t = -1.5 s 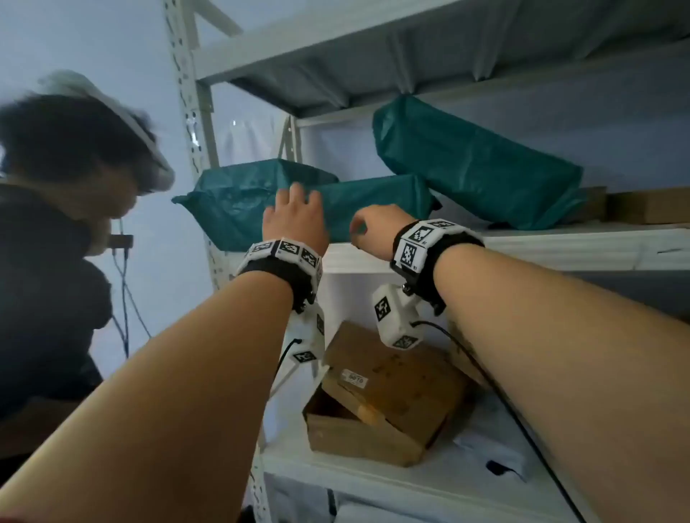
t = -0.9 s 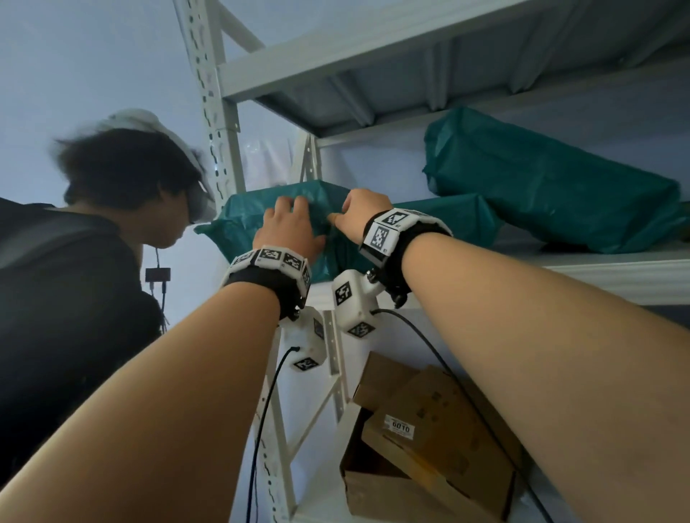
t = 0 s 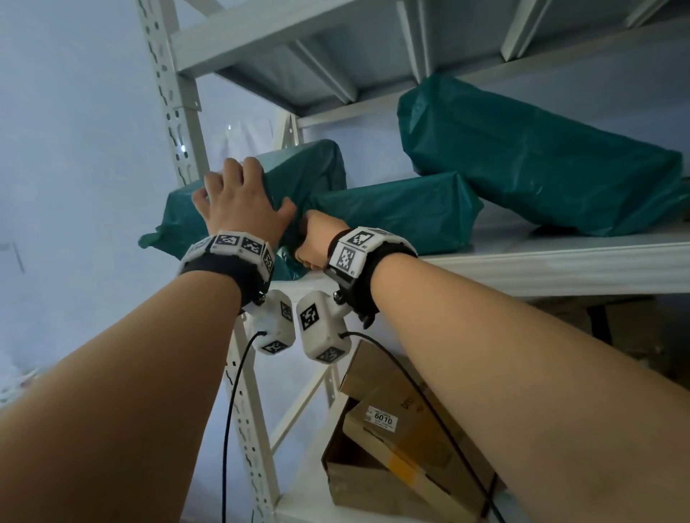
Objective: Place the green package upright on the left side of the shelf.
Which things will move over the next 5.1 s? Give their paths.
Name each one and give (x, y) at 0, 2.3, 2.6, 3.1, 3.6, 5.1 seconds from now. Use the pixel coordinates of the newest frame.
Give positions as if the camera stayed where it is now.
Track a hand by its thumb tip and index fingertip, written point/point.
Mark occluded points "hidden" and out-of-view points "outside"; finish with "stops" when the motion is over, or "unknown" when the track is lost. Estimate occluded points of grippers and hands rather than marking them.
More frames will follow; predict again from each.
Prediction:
green package with white label: (253, 203) (235, 159) (232, 160) (228, 148) (223, 144) (212, 138)
left hand: (287, 198)/(255, 175) (173, 166)/(158, 192) (210, 191)/(175, 195) (173, 160)/(163, 140) (179, 130)/(131, 114) (202, 186)/(199, 197)
right hand: (298, 250)/(304, 233) (264, 240)/(298, 184) (284, 234)/(299, 206) (267, 203)/(276, 139) (266, 181)/(274, 112) (256, 207)/(289, 166)

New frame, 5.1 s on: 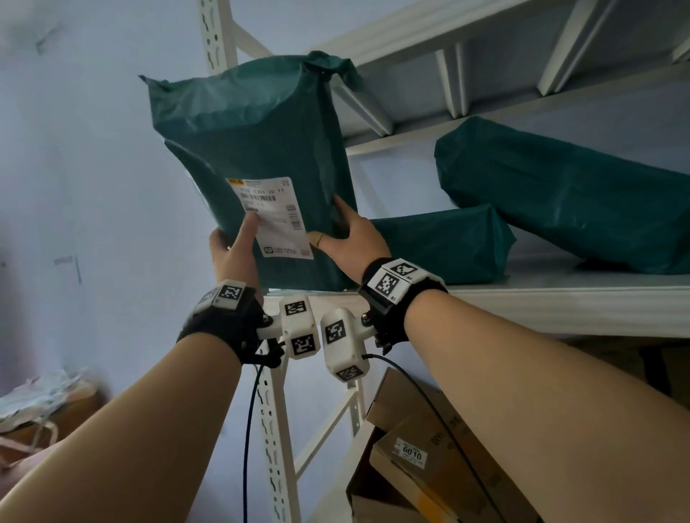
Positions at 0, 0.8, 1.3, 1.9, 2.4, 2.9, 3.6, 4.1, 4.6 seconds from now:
green package with white label: (264, 173) (267, 173) (271, 189) (294, 193) (298, 195) (302, 197) (318, 197) stops
green package with white label: (433, 246) (433, 246) (433, 246) (433, 246) (433, 246) (433, 246) (431, 229) (443, 234) (397, 249)
left hand: (252, 214)/(247, 224) (226, 199)/(231, 218) (234, 212)/(244, 237) (259, 216)/(261, 240) (261, 165)/(236, 108) (304, 143)/(277, 111) (349, 159)/(313, 119) (341, 155)/(309, 122) (338, 153)/(307, 125)
right hand: (299, 234)/(329, 196) (306, 242)/(329, 181) (298, 225)/(331, 198) (333, 224)/(339, 176) (325, 191)/(349, 170) (326, 202)/(339, 201) (355, 223)/(345, 222) (376, 237)/(372, 237) (400, 224)/(397, 225)

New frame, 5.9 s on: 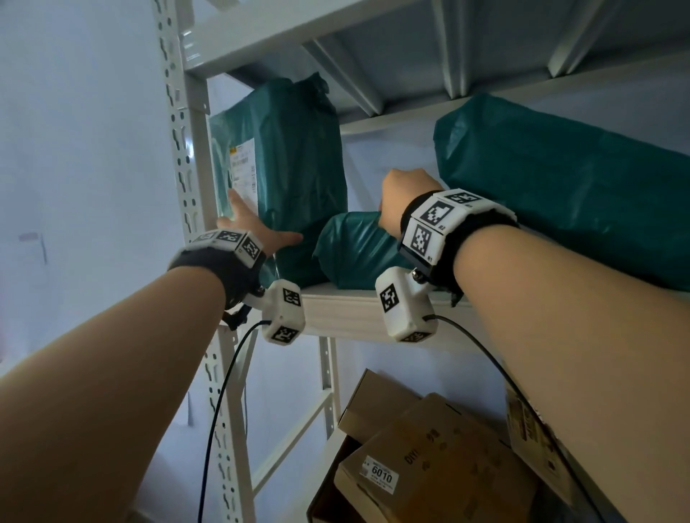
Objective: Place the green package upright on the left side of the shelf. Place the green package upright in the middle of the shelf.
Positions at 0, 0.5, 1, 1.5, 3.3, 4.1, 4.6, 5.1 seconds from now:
green package with white label: (372, 248) (377, 250) (382, 249) (398, 249) (435, 183) (430, 163) (411, 156) (419, 163)
left hand: (299, 234)/(226, 191) (303, 236)/(263, 229) (323, 205)/(313, 238) (344, 257)/(329, 266) (340, 103)/(337, 111) (313, 75)/(345, 97) (347, 97)/(327, 98) (357, 140)/(340, 148)
right hand: (390, 207)/(390, 208) (396, 208)/(390, 212) (397, 207)/(392, 208) (422, 211)/(417, 207) (506, 179)/(527, 227) (628, 3)/(645, 44) outside (469, 183)/(503, 148)

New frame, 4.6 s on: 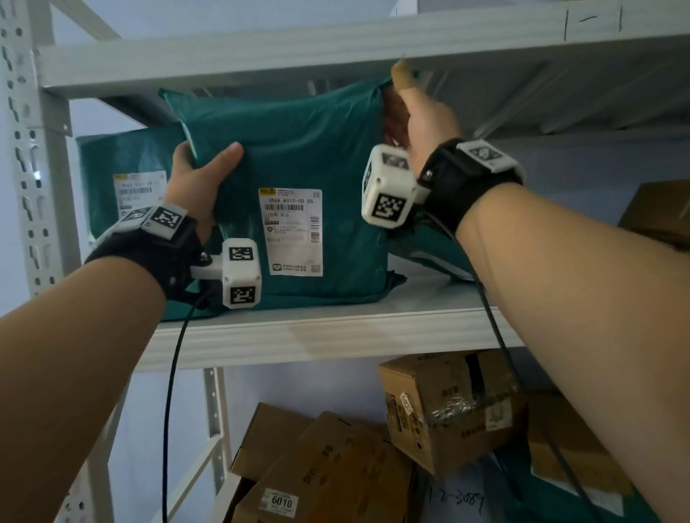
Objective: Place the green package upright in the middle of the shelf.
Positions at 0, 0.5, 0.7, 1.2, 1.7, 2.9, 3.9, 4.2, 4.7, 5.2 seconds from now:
green package with white label: (296, 199) (303, 204) (304, 204) (302, 207) (291, 211) (280, 202) stops
green package with slanted label: (437, 250) (437, 250) (437, 250) (437, 250) (437, 250) (437, 250) (591, 264) (588, 243) (579, 222) (592, 212)
left hand: (240, 145)/(218, 141) (247, 180)/(230, 185) (255, 213)/(237, 215) (248, 222)/(236, 215) (233, 214)/(206, 202) (329, 219)/(333, 195) (420, 278)/(418, 281) (416, 244)/(410, 242) (385, 173)/(382, 171) (445, 160)/(402, 156)
right hand: (394, 71)/(372, 100) (342, 221)/(365, 196) (337, 216)/(362, 211) (346, 237)/(348, 217) (317, 239)/(337, 217) (365, 235)/(360, 245) (560, 236)/(552, 237) (578, 230)/(569, 230) (577, 198)/(581, 220) (590, 164)/(569, 203)

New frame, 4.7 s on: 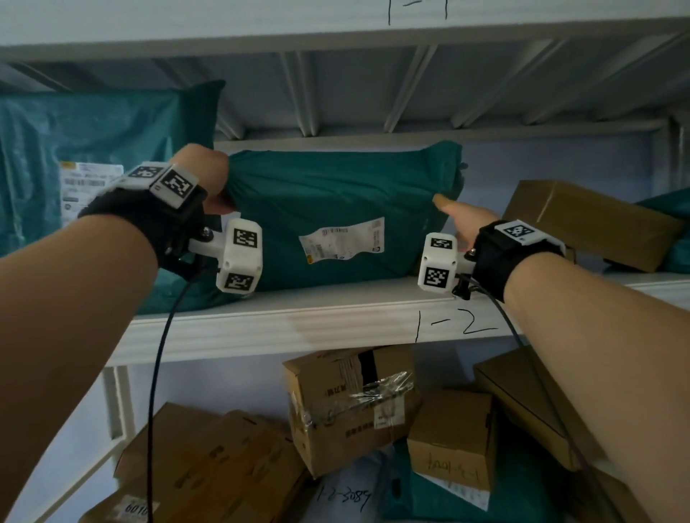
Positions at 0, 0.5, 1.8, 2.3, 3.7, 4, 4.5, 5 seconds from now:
green package with slanted label: (340, 218) (352, 209) (375, 177) (349, 162) (360, 188) (348, 187) (301, 191) (276, 192)
left hand: (225, 163)/(232, 161) (270, 150)/(240, 145) (276, 95)/(268, 125) outside (315, 200)/(302, 201) (302, 195)/(270, 180) (228, 196)/(185, 148) (205, 215)/(185, 175)
right hand: (431, 193)/(451, 216) (433, 158)/(448, 198) (486, 237)/(504, 230) (449, 262)/(453, 275) (402, 188)/(421, 191) (393, 194)/(394, 196) (338, 206)/(352, 214) (312, 222)/(331, 218)

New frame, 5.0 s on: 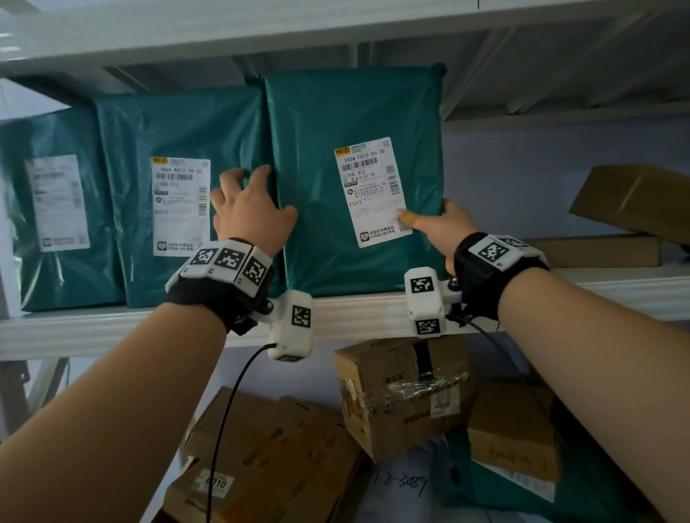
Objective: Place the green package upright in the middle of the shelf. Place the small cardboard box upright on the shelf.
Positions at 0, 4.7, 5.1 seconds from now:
green package with slanted label: (358, 181) (416, 138) (416, 138)
small flat cardboard box: (595, 251) (577, 223) (547, 225)
left hand: (286, 206)/(265, 167) (497, 133)/(510, 140) (512, 151)/(487, 161)
right hand: (388, 211)/(402, 207) (519, 197)/(520, 203) (496, 206)/(476, 202)

